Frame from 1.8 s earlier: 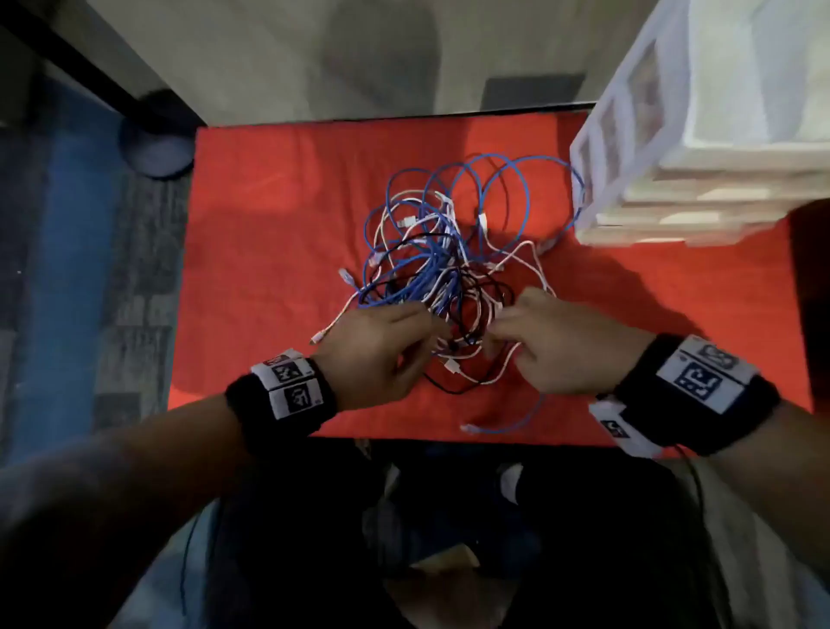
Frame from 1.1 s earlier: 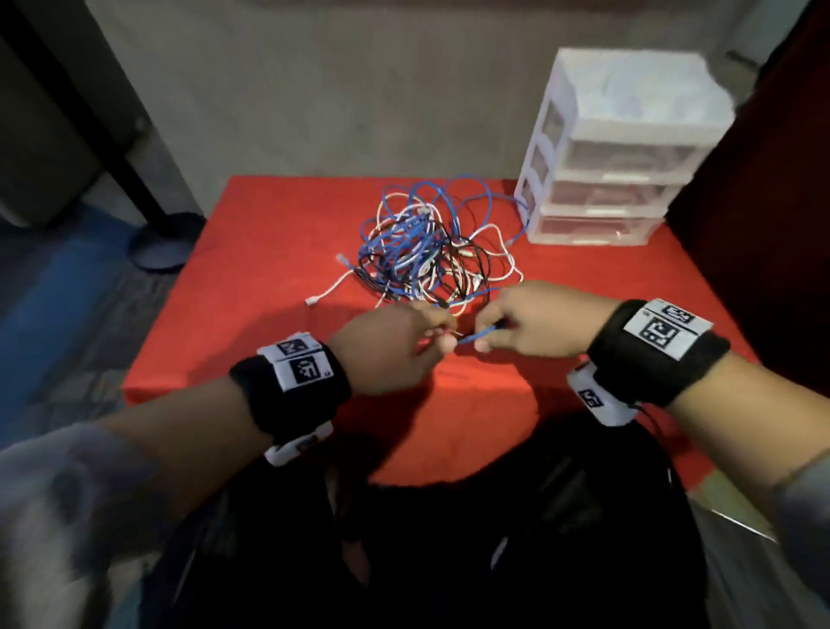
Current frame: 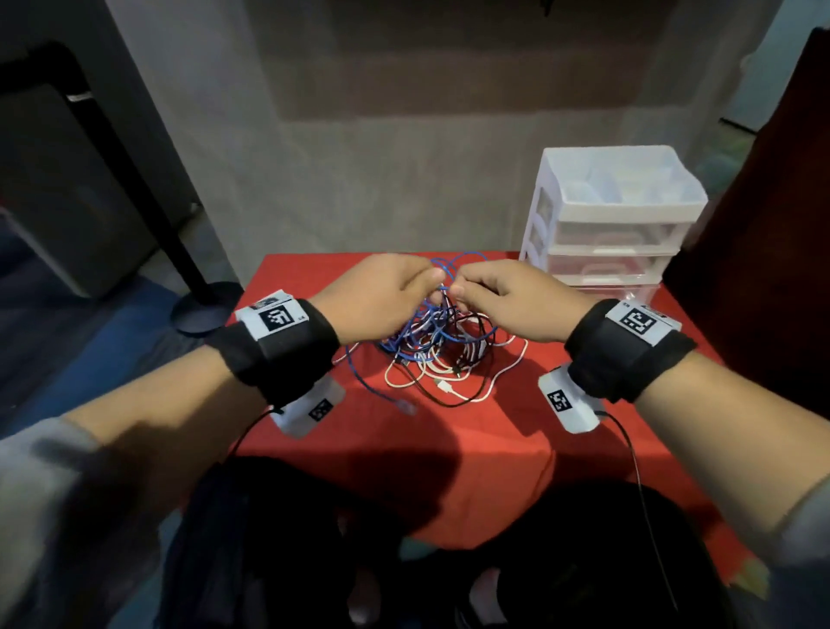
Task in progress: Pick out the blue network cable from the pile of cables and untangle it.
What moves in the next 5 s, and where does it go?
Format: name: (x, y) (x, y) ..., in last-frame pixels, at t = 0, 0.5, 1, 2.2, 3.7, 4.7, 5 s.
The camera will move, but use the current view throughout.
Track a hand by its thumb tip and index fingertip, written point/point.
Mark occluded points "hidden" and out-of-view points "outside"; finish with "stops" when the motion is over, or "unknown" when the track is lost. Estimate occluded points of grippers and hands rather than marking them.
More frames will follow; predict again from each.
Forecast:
blue network cable: (434, 305) (413, 312) (404, 250) (421, 250) (430, 262) (411, 360) (368, 357)
tangle of white and black cables: (447, 354) (447, 354) (447, 354) (447, 354) (447, 354) (430, 336) (443, 335)
left hand: (440, 269)/(430, 297) (412, 275)/(413, 304) (325, 242)/(318, 276) (383, 238)/(374, 265) (408, 249)/(393, 271) (411, 253)/(400, 271) (372, 256)/(364, 271)
right hand: (452, 286)/(468, 310) (419, 288)/(437, 309) (475, 259)/(500, 283) (457, 260)/(481, 284) (452, 278)/(459, 285) (430, 276)/(448, 288) (468, 280)/(460, 287)

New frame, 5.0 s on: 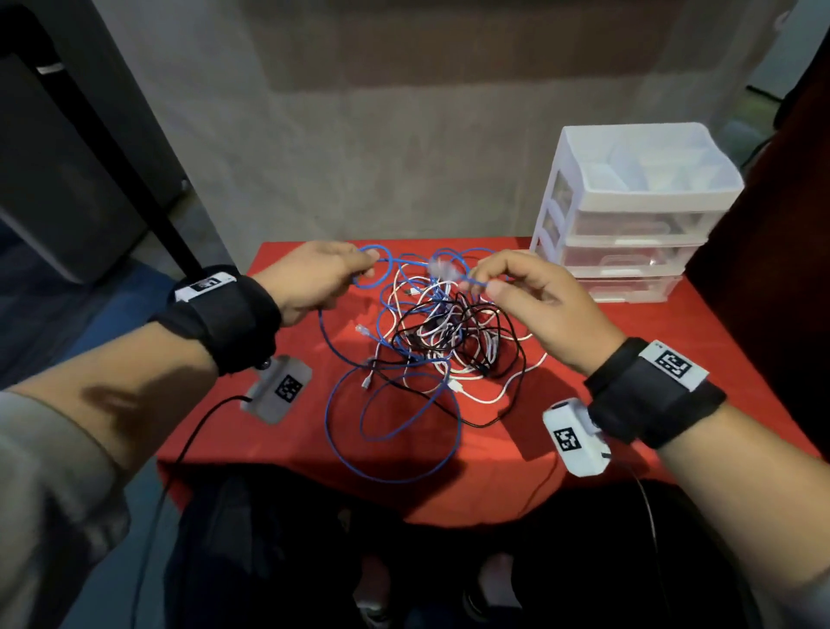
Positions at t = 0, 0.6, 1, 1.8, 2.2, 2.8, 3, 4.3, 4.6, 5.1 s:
blue network cable: (376, 366) hidden hidden (299, 273) (331, 245) (323, 269) stops
blue network cable: hidden (416, 311) (416, 311) (416, 311) (416, 311) (416, 311) (416, 311) (427, 228) (415, 213) (449, 234)

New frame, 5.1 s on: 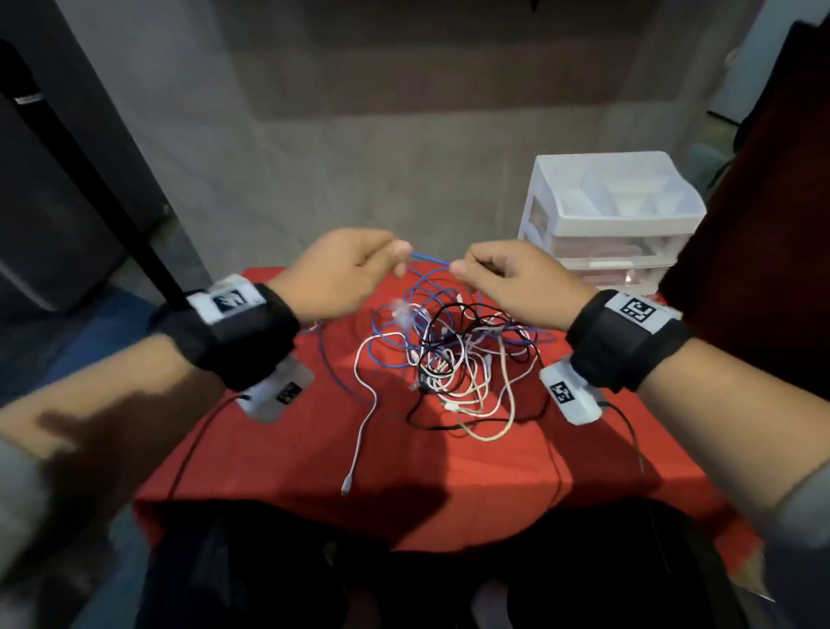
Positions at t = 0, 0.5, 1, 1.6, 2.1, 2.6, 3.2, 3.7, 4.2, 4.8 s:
blue network cable: (431, 261) (403, 247) (421, 267) (377, 245) (386, 240) (411, 258) (334, 253) (358, 354) (325, 186) (355, 316)
tangle of white and black cables: (464, 363) (464, 363) (477, 355) (475, 347) (469, 363) stops
left hand: (403, 247)/(396, 278) (352, 261)/(347, 255) (390, 241)/(380, 265) (330, 241)/(327, 259) (378, 306)/(371, 315) (407, 262)/(410, 274) (248, 198)/(245, 221) (421, 251)/(409, 276) (277, 192)/(271, 196) (394, 242)/(388, 264)
right hand: (453, 262)/(481, 289) (467, 263)/(500, 281) (491, 294)/(471, 277) (518, 261)/(512, 269) (430, 215)/(421, 223) (422, 259)/(417, 275) (483, 269)/(483, 289) (437, 267)/(441, 289) (481, 291)/(485, 311) (466, 280)/(473, 300)

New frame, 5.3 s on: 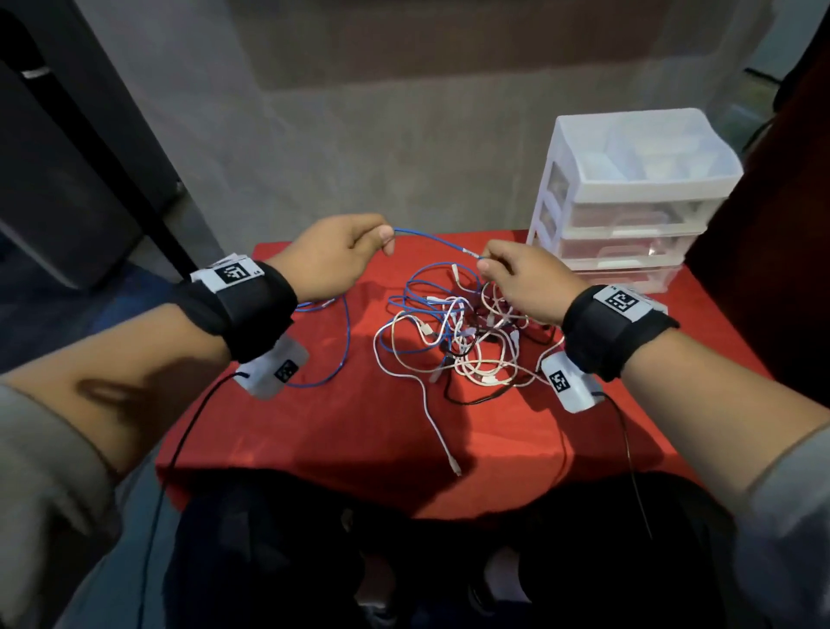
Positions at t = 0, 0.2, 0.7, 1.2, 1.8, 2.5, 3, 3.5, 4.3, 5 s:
blue network cable: (346, 318) (367, 305) (370, 317) (407, 306) (389, 263) (288, 373) (277, 345) (315, 301) (277, 333) (272, 297)
tangle of white and black cables: (477, 344) (480, 344) (483, 343) (485, 338) (491, 341) (454, 344) (457, 346) (462, 346) (474, 343) (474, 343)
left hand: (387, 228)/(389, 252) (397, 215)/(403, 242) (386, 242)/(393, 269) (410, 224)/(422, 249) (369, 169)/(391, 188) (309, 334)/(268, 326) (256, 276)/(255, 297) (253, 309)/(262, 310) (261, 263)/(268, 281) (255, 214)/(264, 240)
right hand: (482, 264)/(492, 277) (495, 268)/(501, 275) (483, 323)/(488, 278) (491, 327)/(508, 297) (501, 331)/(516, 287) (491, 306)/(480, 295) (489, 309)/(484, 301) (490, 310)/(485, 304) (420, 314)/(422, 304) (456, 286)/(457, 293)

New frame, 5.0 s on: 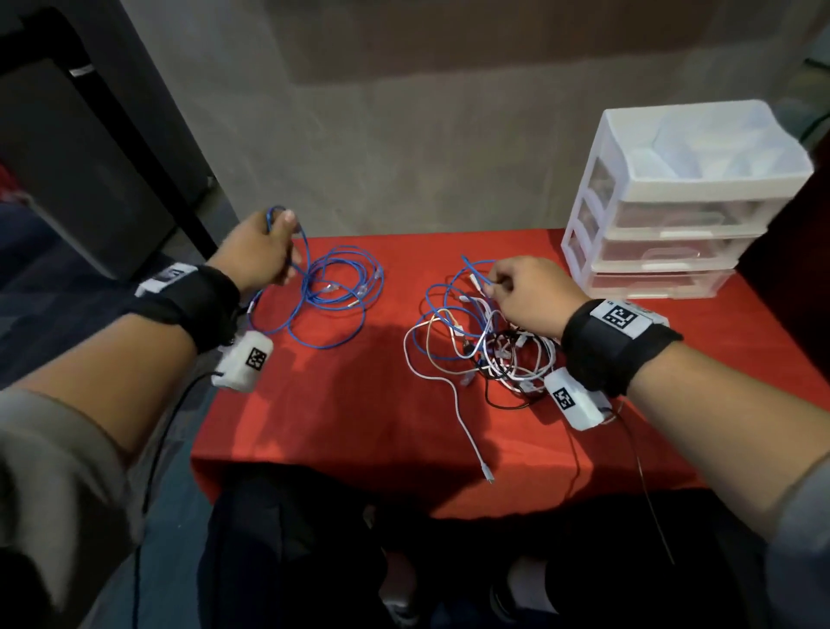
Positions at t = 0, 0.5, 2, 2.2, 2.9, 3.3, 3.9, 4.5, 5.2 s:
blue network cable: (309, 296) (323, 308) (298, 297) stops
blue network cable: (454, 298) (486, 260) (524, 204) (523, 207) (544, 242) (491, 316) (508, 279) (498, 303) (452, 181)
left hand: (290, 211)/(299, 237) (341, 241)/(298, 268) (427, 277)/(417, 297) (439, 305)/(435, 318) (377, 263)/(392, 274) (445, 225)/(463, 227) (459, 250)/(461, 276) (487, 240)/(481, 263) (312, 211)/(314, 231)
right hand: (492, 287)/(493, 295) (531, 216)/(531, 230) (619, 154)/(605, 175) (645, 131)/(624, 153) (646, 199)/(632, 222) (473, 274)/(479, 265) (494, 250)/(518, 273) (478, 247)/(502, 263) (591, 203)/(621, 235)

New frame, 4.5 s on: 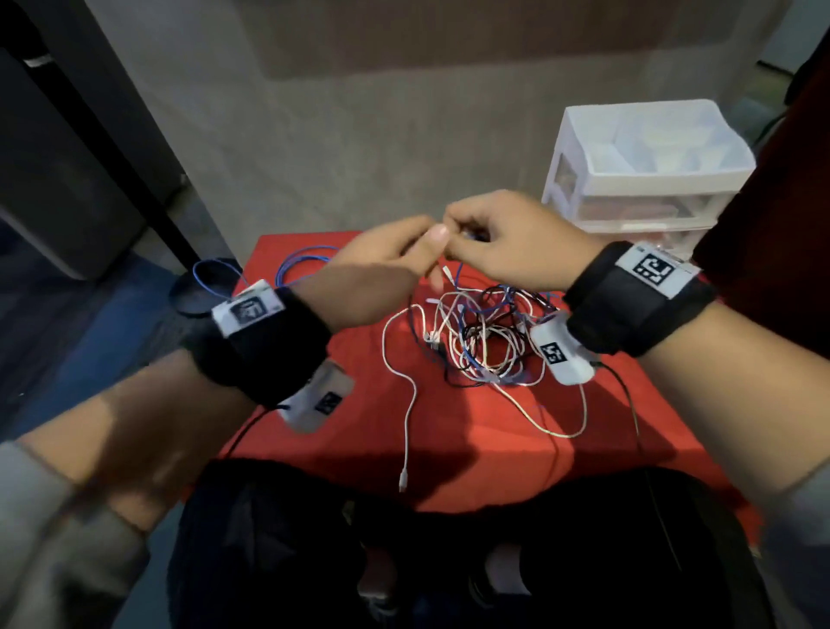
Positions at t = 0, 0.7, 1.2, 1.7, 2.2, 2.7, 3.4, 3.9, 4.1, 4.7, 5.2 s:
blue network cable: (460, 292) (416, 174) (456, 287) (424, 198) (426, 232) (450, 209) (459, 324) (377, 180) (344, 179) (288, 204) (299, 375)
tangle of white and black cables: (482, 337) (482, 337) (482, 337) (482, 337) (508, 336) (509, 323) (498, 331) stops
left hand: (449, 230)/(445, 254) (278, 204)/(282, 225) (466, 214)/(455, 245) (312, 197)/(313, 213) (528, 456)/(526, 434) (427, 241)/(423, 252) (484, 239)/(488, 261) (232, 126)/(247, 169) (160, 112)/(186, 154) (113, 112)/(137, 139) (296, 392)/(292, 399)
right hand: (441, 238)/(465, 253) (550, 195)/(579, 226) (482, 216)/(511, 246) (542, 224)/(559, 255) (518, 195)/(542, 225) (544, 167)/(563, 201) (486, 239)/(516, 258) (554, 266)/(573, 290) (542, 259)/(554, 281) (428, 248)/(440, 274) (336, 364)/(353, 352)

